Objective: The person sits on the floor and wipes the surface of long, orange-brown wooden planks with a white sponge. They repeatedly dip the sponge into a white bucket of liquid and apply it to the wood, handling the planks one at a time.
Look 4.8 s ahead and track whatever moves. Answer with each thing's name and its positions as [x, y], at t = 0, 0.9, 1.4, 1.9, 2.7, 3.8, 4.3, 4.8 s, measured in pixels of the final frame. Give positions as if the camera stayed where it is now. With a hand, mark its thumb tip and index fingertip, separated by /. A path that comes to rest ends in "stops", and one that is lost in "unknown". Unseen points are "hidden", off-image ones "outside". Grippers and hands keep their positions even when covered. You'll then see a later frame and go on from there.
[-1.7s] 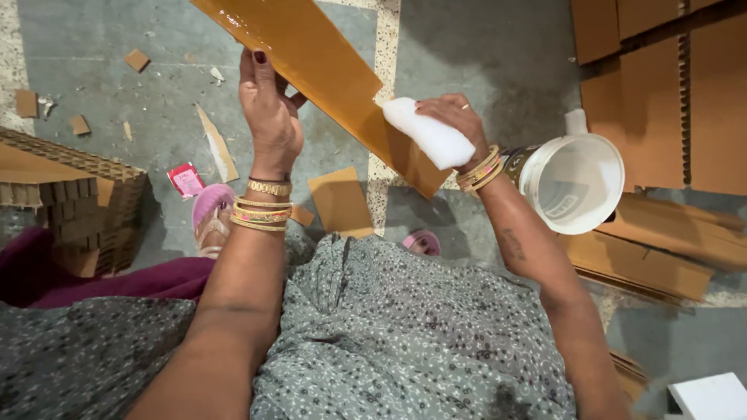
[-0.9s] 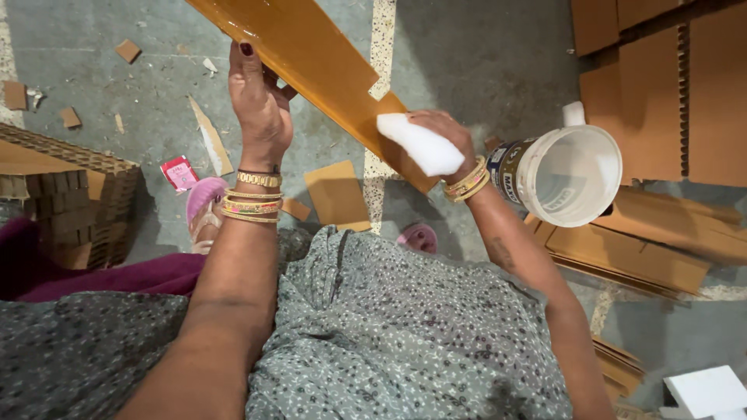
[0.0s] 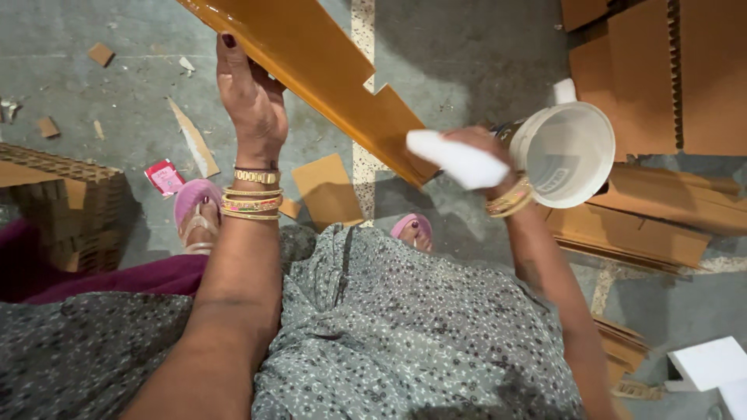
white foam sponge: [458, 159] [546, 149] [593, 148] [580, 131] [512, 163] [494, 131] [519, 155] [461, 149]
notched orange-brown plank: [308, 58] [332, 57] [343, 51] [323, 53] [271, 58] [279, 57] [288, 58] [291, 58]
left hand: [226, 44]/[239, 13] [366, 130]/[365, 126] [366, 106]/[383, 73] [329, 85]/[365, 49] [195, 54]/[249, 0] [187, 61]/outside [198, 60]/outside [203, 58]/outside
right hand: [455, 155]/[456, 131] [531, 167]/[546, 147] [597, 154]/[589, 150] [581, 138]/[575, 125] [495, 166]/[495, 146] [481, 135]/[467, 103] [495, 150]/[494, 123] [457, 145]/[435, 121]

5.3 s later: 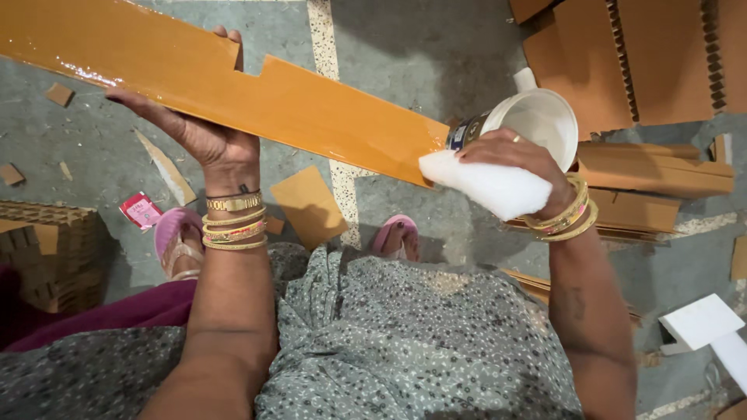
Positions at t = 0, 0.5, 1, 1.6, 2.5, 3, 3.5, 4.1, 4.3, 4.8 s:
white foam sponge: [488, 184] [491, 151] [422, 174] [483, 195] [443, 193] [514, 159] [470, 151] [408, 147] [433, 178] [551, 148]
notched orange-brown plank: [219, 86] [223, 88] [241, 90] [210, 84] [236, 89] [208, 105] [228, 104] [233, 96] [221, 95] [221, 94]
left hand: [117, 102]/[153, 26] [120, 103]/[157, 23] [137, 103]/[184, 23] [88, 109]/[123, 19] [115, 114]/[160, 26] [69, 146]/[108, 42] [93, 147]/[143, 30] [126, 138]/[192, 30] [93, 138]/[130, 28] [161, 115]/[170, 86]
right hand: [474, 196]/[465, 160] [473, 140]/[475, 123] [415, 177]/[405, 147] [469, 194]/[467, 166] [434, 193]/[421, 168] [493, 174]/[508, 142] [457, 174]/[468, 138] [399, 177]/[397, 153] [423, 203]/[421, 169] [534, 163]/[554, 138]

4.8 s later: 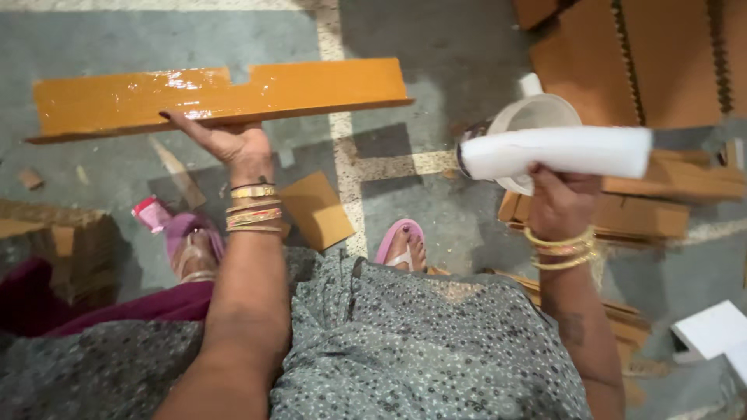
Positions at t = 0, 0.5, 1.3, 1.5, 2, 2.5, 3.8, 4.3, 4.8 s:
white foam sponge: [556, 152] [511, 164] [679, 229] [674, 225] [689, 176] [554, 119] [594, 145] [588, 139] [500, 116]
notched orange-brown plank: [228, 98] [276, 48] stops
notched orange-brown plank: [613, 217] [613, 217] [613, 217] [595, 200] [646, 185] [498, 90] [439, 127] [400, 137] [341, 150]
left hand: [169, 119]/[178, 90] [335, 97]/[344, 98] [498, 218]/[494, 208] [493, 219]/[499, 217] [523, 196]/[522, 188] [313, 111]/[300, 95] [283, 171]/[257, 27] [286, 150]/[285, 30] [236, 137]/[294, 48]
right hand: [538, 166]/[558, 142] [497, 178]/[505, 163] [672, 234]/[682, 222] [668, 227]/[675, 215] [674, 178]/[684, 166] [541, 131]/[548, 119] [592, 152]/[597, 136] [587, 149]/[590, 133] [497, 140]/[507, 99]

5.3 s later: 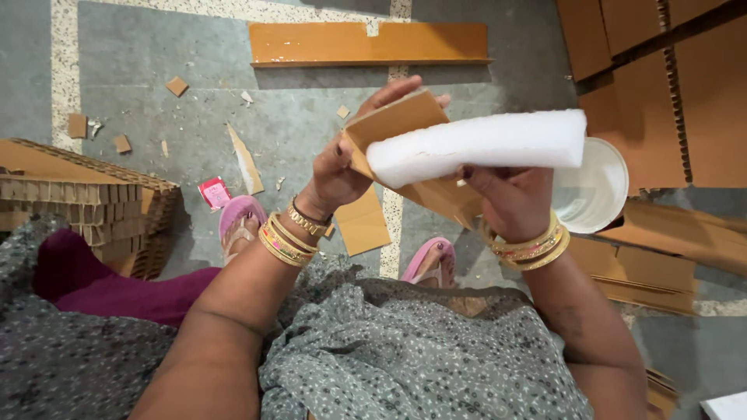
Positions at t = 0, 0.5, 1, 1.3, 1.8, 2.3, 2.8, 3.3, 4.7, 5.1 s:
white foam sponge: [476, 144] [485, 179] [518, 116] [502, 82] [461, 117] [471, 149] [466, 166] [452, 99] [467, 198] [424, 197]
notched orange-brown plank: [403, 126] [411, 138] [427, 190] [428, 181] [412, 120] [420, 126] [402, 122] [396, 97] [395, 123] [382, 118]
left hand: [342, 146]/[418, 80] [355, 148]/[431, 101] [359, 146]/[430, 96] [362, 131]/[435, 81] [367, 152]/[396, 65] [373, 139]/[395, 73] [348, 117]/[371, 72] [362, 139]/[393, 68] [289, 91]/[331, 63] [263, 92]/[304, 56]
right hand: [465, 167]/[473, 143] [450, 190]/[463, 170] [454, 150]/[477, 103] [441, 124]/[469, 91] [431, 141]/[462, 113] [451, 165]/[476, 143] [458, 179]/[483, 169] [418, 123]/[433, 108] [463, 196]/[471, 179] [419, 198]/[430, 174]

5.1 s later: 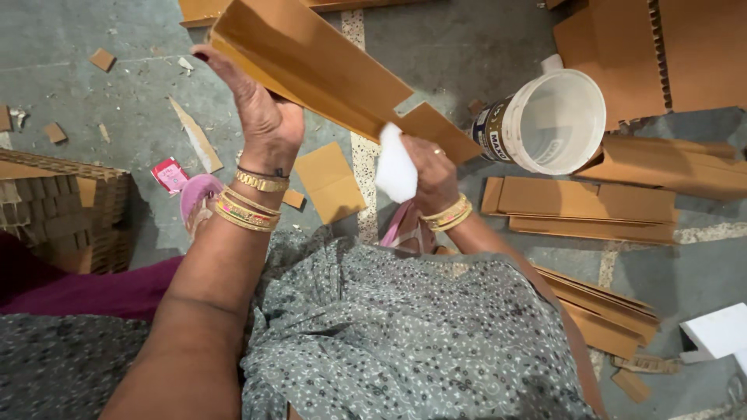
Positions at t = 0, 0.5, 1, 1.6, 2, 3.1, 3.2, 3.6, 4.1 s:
white foam sponge: [396, 165] [429, 159] [416, 113] [451, 146] [449, 139] [578, 118] [609, 119] [540, 127] [603, 120]
notched orange-brown plank: [333, 79] [310, 74] [305, 68] [306, 77] [295, 78] [281, 85] [269, 75] [274, 72] [279, 70]
left hand: [200, 62]/[244, 15] [169, 67]/[205, 15] [178, 83]/[224, 21] [165, 86]/[216, 26] [142, 83]/[166, 30] [113, 89]/[122, 60] [106, 86]/[116, 38] [106, 83]/[126, 36] [114, 84]/[128, 40]
right hand: [391, 165]/[400, 139] [425, 162]/[430, 142] [402, 130]/[403, 120] [446, 154]/[451, 143] [440, 148]/[449, 138] [563, 126]/[582, 108] [592, 125]/[604, 109] [529, 145]/[542, 130] [603, 124]/[598, 127]

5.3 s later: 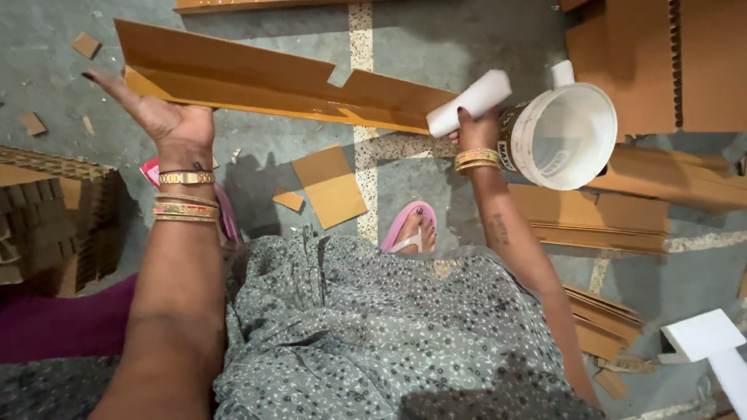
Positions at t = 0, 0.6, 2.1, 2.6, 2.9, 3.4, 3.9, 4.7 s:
white foam sponge: [469, 103] [380, 96] [434, 102] [392, 112] [429, 109] [439, 100] [419, 79] [410, 195]
notched orange-brown plank: [280, 84] [275, 82] [272, 73] [274, 64] [277, 67] [285, 49] [300, 55] [375, 83]
left hand: [92, 81]/[143, 41] [91, 84]/[142, 55] [82, 67]/[127, 17] [118, 69]/[180, 11] [103, 78]/[182, 10] [149, 53]/[187, 11] [220, 95]/[269, 24] [294, 155]/[333, 54]
right hand: [461, 109]/[471, 104] [385, 111]/[395, 94] [425, 112]/[434, 105] [378, 125]/[377, 119] [418, 117]/[419, 114] [422, 108]/[422, 94] [399, 99]/[408, 83] [417, 140]/[407, 115]

